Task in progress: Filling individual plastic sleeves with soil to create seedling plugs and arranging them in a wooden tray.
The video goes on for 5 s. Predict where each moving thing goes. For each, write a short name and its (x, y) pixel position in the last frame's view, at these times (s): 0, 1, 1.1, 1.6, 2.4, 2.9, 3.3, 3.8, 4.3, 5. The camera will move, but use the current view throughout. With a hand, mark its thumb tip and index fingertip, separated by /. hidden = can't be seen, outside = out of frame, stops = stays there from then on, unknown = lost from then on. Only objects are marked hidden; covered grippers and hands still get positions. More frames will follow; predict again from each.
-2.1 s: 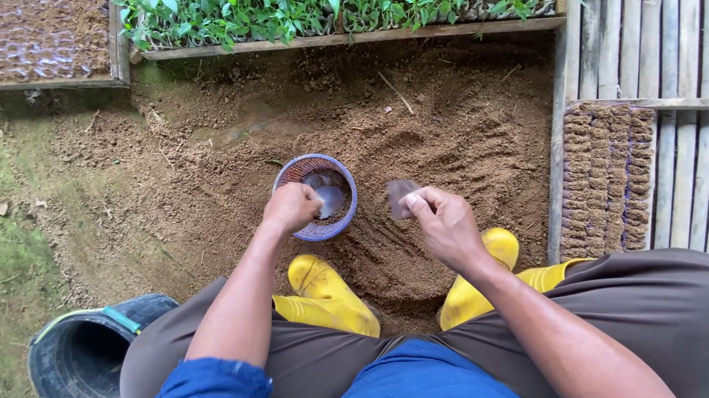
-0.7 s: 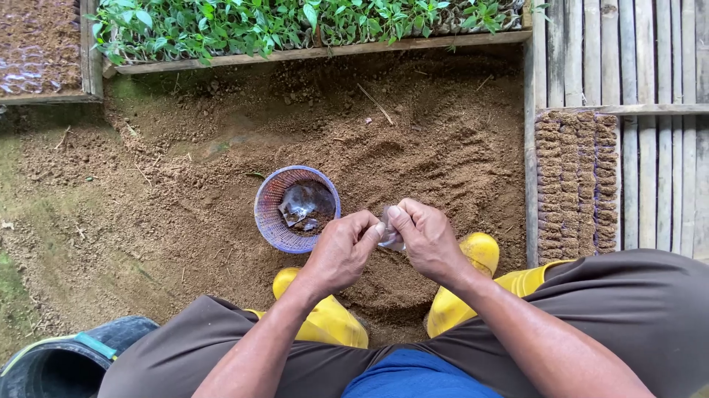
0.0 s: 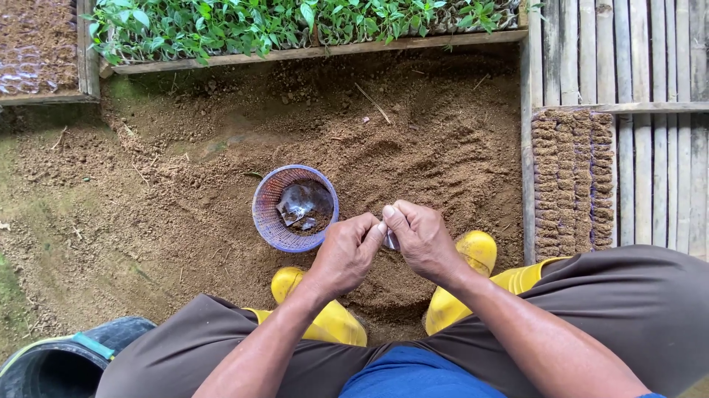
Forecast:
small clear plastic sleeve: (390, 235) (381, 205) (380, 207) (382, 214) (381, 215) (382, 218) (382, 220) (358, 213) (292, 193) (303, 174)
left hand: (384, 224)/(384, 241) (366, 213)/(360, 199) (379, 217)/(369, 199) (376, 216)/(378, 225) (378, 224)/(375, 218) (381, 231)/(388, 215) (374, 230)/(383, 205) (353, 229)/(359, 203) (295, 212)/(290, 189) (303, 207)/(299, 175)
right hand: (384, 209)/(387, 233) (389, 206)/(389, 217) (387, 208)/(387, 220) (383, 204)/(382, 216) (387, 203)/(389, 220) (389, 206)/(389, 221) (393, 203)/(391, 216) (389, 191)/(381, 187) (373, 194)/(388, 166) (331, 206)/(332, 204)

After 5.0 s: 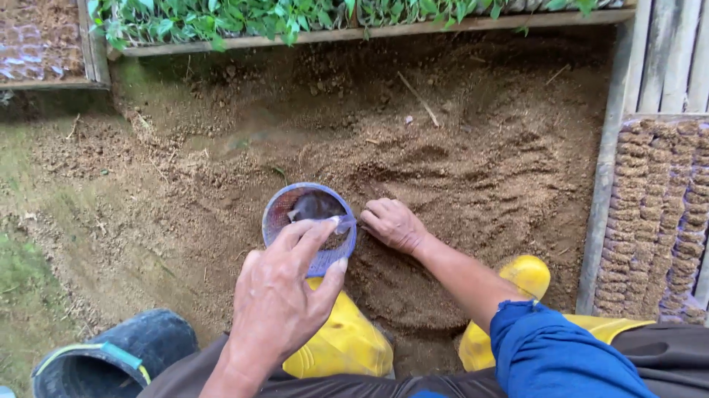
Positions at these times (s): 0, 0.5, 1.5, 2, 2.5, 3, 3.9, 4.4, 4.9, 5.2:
small clear plastic sleeve: (341, 224) (372, 243) (410, 267) (410, 276) (362, 252) (391, 253) (395, 262) (387, 253) (388, 256) (374, 253)
left hand: (341, 268)/(337, 224) (375, 281)/(380, 246) (409, 307)/(412, 283) (411, 320)/(423, 287) (377, 290)/(373, 253) (396, 291)/(400, 257) (394, 302)/(401, 270) (390, 291)/(385, 265) (382, 294)/(396, 259) (371, 287)/(387, 251)
right hand: (365, 219)/(365, 216) (420, 185)/(408, 206) (430, 251)/(430, 295) (418, 290)/(389, 318) (424, 240)/(434, 216) (398, 266)/(399, 260) (416, 257)/(381, 284) (420, 254)/(386, 259) (418, 278)/(380, 230) (374, 263)/(359, 238)

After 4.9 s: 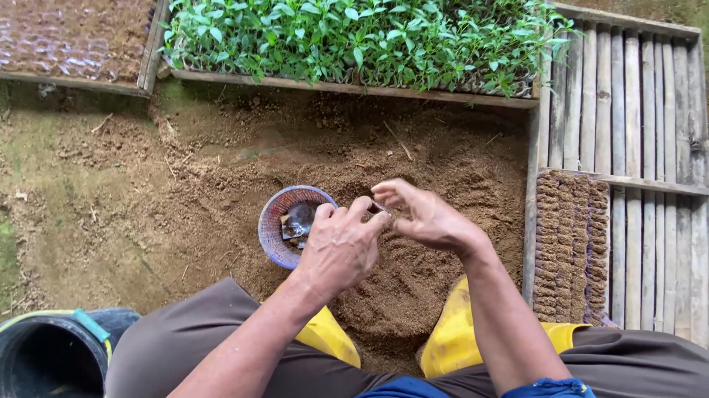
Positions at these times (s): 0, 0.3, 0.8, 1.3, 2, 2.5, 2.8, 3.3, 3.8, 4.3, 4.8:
small clear plastic sleeve: (378, 210) (368, 203) (378, 191) (374, 201) (372, 204) (370, 199) (372, 199) (366, 194) (374, 212) (396, 237) (395, 237)
left hand: (371, 238)/(383, 217) (364, 227)/(378, 204) (365, 223)/(353, 181) (390, 222)/(387, 187) (393, 218)/(387, 192) (384, 215)/(380, 186) (390, 215)/(383, 188) (365, 185)/(375, 188) (389, 228)/(387, 197) (406, 252)/(410, 224) (408, 257)/(412, 233)
right hand: (399, 227)/(373, 190) (367, 212)/(359, 192) (371, 204)/(363, 190) (373, 211)/(363, 196) (416, 199)/(374, 199) (404, 210)/(396, 196) (367, 259)/(368, 237) (373, 292)/(374, 290) (417, 171)/(412, 193) (433, 161)/(429, 205) (421, 165)/(428, 214)

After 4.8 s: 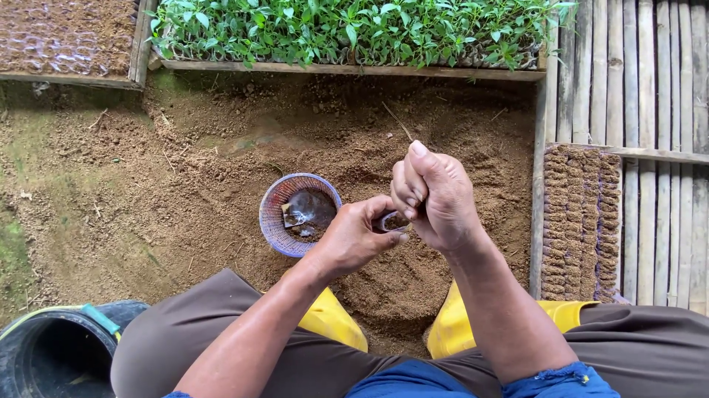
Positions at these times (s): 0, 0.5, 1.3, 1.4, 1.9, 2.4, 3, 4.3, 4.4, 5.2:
small clear plastic sleeve: (392, 221) (390, 223) (382, 209) (379, 209) (395, 215) (391, 223) (390, 220) (368, 201) (371, 193) (367, 166)
left hand: (406, 241)/(409, 216) (406, 239)/(409, 215) (401, 226)/(400, 201) (400, 226)/(399, 201) (401, 237)/(404, 210) (406, 243)/(405, 223) (407, 242)/(402, 221) (386, 221)/(390, 185) (385, 217)/(387, 176) (362, 221)/(338, 155)
right hand: (414, 144)/(424, 196) (410, 150)/(423, 204) (392, 172)/(399, 210) (384, 193)/(385, 214) (426, 142)/(420, 198) (420, 146)/(427, 208) (414, 166)/(383, 219) (401, 182)/(355, 192) (416, 167)/(376, 156) (355, 180)/(367, 150)

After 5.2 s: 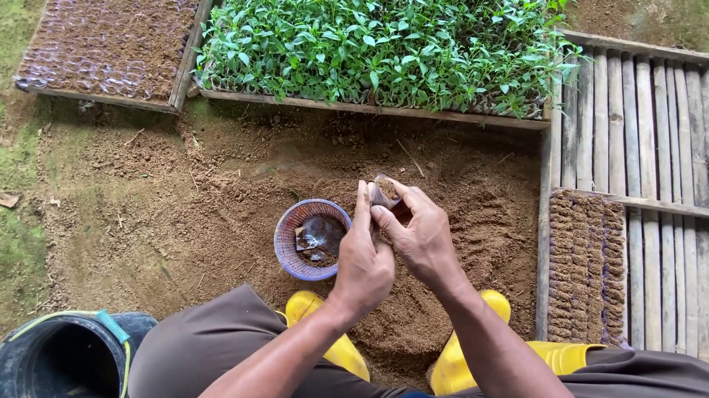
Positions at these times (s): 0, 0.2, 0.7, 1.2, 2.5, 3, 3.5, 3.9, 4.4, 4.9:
small clear plastic sleeve: (385, 196) (392, 204) (403, 225) (397, 242) (381, 225) (381, 230) (389, 235) (386, 237) stops
left hand: (378, 245)/(360, 183) (391, 253)/(362, 186) (410, 264)/(410, 232) (416, 262)/(417, 237) (398, 240)/(410, 227) (392, 234)/(412, 231) (411, 254)/(400, 247) (412, 256)/(413, 241) (408, 258)/(411, 226) (399, 254)/(403, 224)
right hand: (374, 207)/(386, 181) (390, 209)/(386, 185) (407, 234)/(389, 195) (404, 250)/(384, 194) (447, 218)/(397, 207) (445, 225)/(399, 206) (452, 234)/(400, 231) (440, 239)/(393, 236) (424, 244)/(398, 235) (406, 251)/(391, 238)

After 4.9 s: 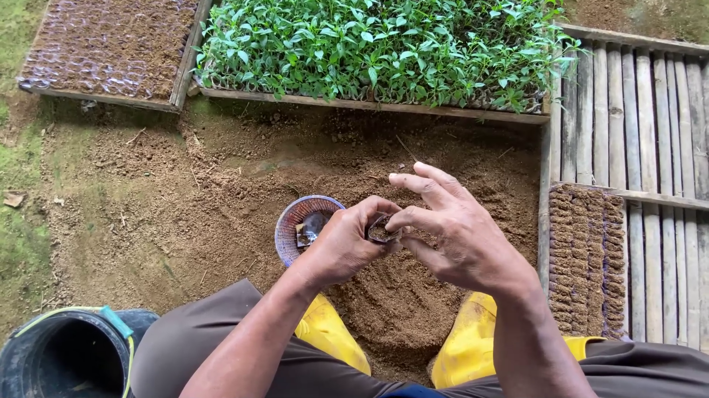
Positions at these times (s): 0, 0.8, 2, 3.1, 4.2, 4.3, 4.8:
small clear plastic sleeve: (381, 229) (385, 226) (382, 219) (407, 249) (384, 227) (388, 229) (385, 233)
left hand: (397, 246)/(401, 217) (403, 240)/(404, 222) (396, 242)/(394, 204) (417, 269)/(421, 246) (404, 245)/(407, 219) (406, 248)/(409, 221) (406, 251)/(410, 227)
right hand: (404, 243)/(389, 230) (422, 207)/(401, 189) (411, 213)/(412, 232) (435, 181)/(443, 229) (416, 219)/(403, 247) (415, 224)/(386, 237) (425, 223)/(395, 236)

